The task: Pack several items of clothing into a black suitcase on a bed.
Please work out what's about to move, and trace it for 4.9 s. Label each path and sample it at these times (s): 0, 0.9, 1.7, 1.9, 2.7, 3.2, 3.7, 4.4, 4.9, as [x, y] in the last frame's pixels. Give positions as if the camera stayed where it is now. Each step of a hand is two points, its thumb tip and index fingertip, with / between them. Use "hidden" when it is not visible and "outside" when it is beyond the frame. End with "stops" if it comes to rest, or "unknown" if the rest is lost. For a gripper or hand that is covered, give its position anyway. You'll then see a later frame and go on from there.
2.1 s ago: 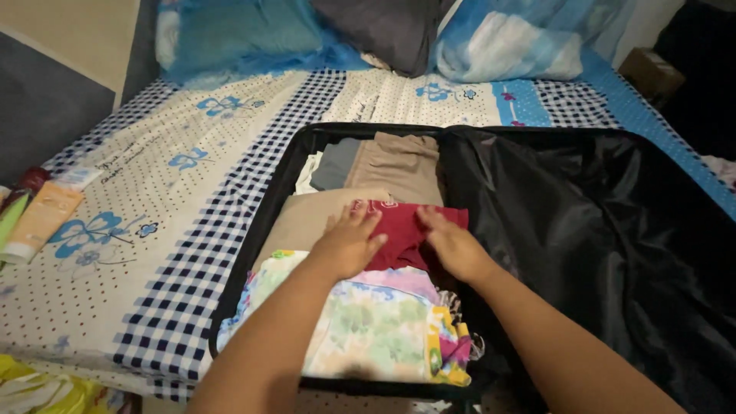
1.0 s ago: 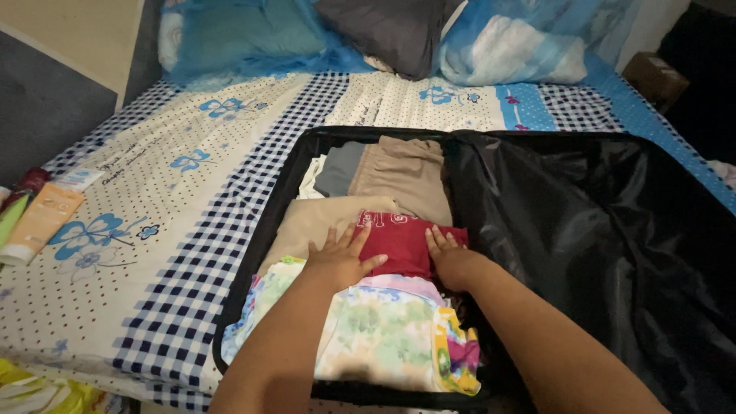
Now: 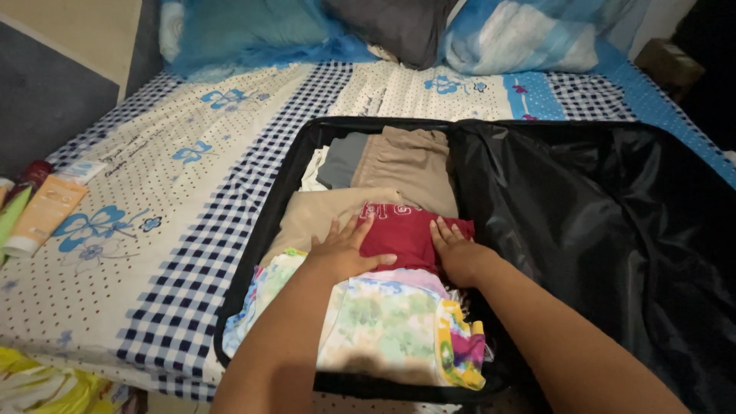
left hand: [394, 266]/[368, 218] [200, 298]/[283, 256] outside unknown
right hand: [447, 267]/[433, 224] [680, 318]/[595, 267] outside outside/[694, 312] unknown

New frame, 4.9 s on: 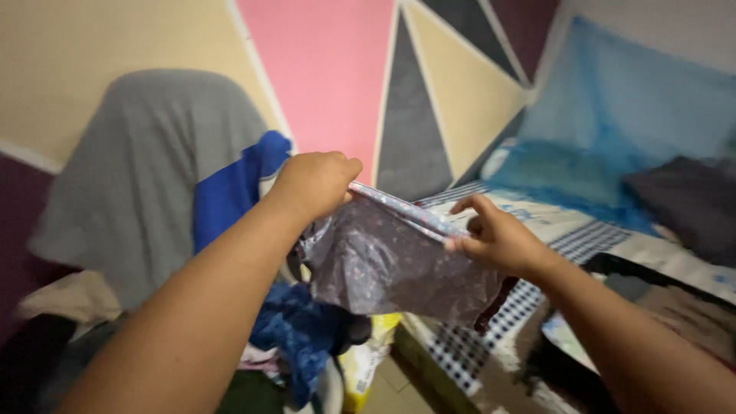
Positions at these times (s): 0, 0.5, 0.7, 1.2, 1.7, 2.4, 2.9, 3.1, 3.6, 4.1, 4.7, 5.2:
lavender floral shorts with dark waistband: [397, 259] [619, 346] outside [733, 388] outside outside outside outside outside outside outside outside
left hand: [345, 196]/[344, 180] [662, 310]/[603, 297] outside/[701, 335] outside [715, 295]/[702, 271] [706, 271]/[696, 269] [701, 276]/[690, 285] [698, 270]/[687, 282] outside [720, 263]/[691, 275] [690, 274]/[687, 290] outside
right hand: [445, 234]/[460, 219] [665, 265]/[659, 277] outside outside outside outside outside outside outside outside outside outside

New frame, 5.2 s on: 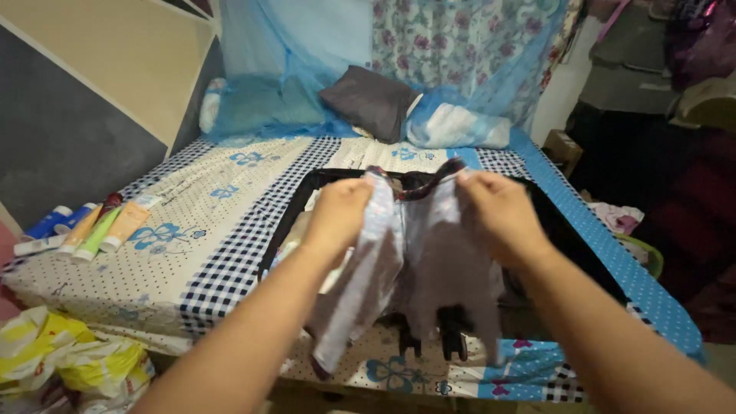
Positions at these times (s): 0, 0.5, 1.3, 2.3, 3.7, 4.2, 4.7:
lavender floral shorts with dark waistband: [408, 262] [407, 292] [419, 275] [438, 272] [370, 238] [351, 234] [361, 237]
left hand: [369, 184]/[376, 193] [419, 189]/[428, 209] [394, 239]/[393, 224] [443, 227]/[436, 173] [334, 174]/[325, 152] [322, 168]/[321, 157] [332, 167]/[331, 163]
right hand: [466, 174]/[457, 189] [429, 189]/[432, 191] [490, 160]/[486, 158] [493, 166]/[486, 165] [417, 158]/[417, 156] [388, 164]/[390, 160] [390, 169]/[392, 166]

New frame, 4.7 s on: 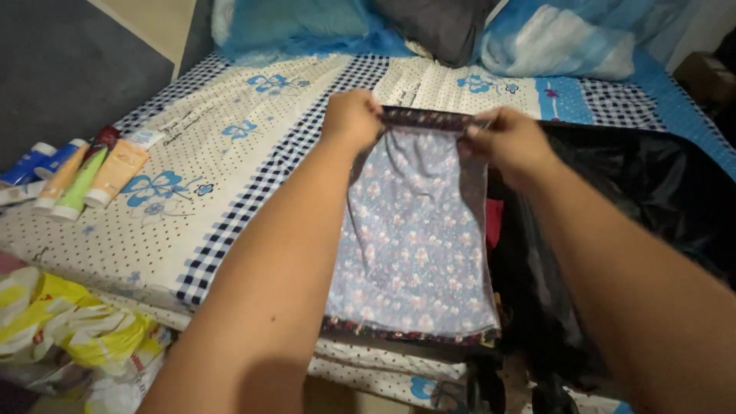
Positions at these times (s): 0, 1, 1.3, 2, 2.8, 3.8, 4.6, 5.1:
lavender floral shorts with dark waistband: [416, 230] [403, 283] [403, 281] [404, 282] [420, 171] [413, 147] stops
left hand: [379, 122]/[378, 114] [344, 303]/[350, 286] [356, 287]/[340, 284] [345, 244]/[335, 232] [365, 151]/[362, 140] [374, 156]/[369, 142] [376, 161]/[371, 150] [373, 155]/[367, 141]
right hand: [473, 130]/[474, 123] [462, 314]/[465, 294] [458, 312]/[464, 312] [468, 253]/[480, 259] [479, 162]/[477, 161] [452, 170]/[451, 159] [441, 170]/[444, 154] [445, 164]/[450, 150]

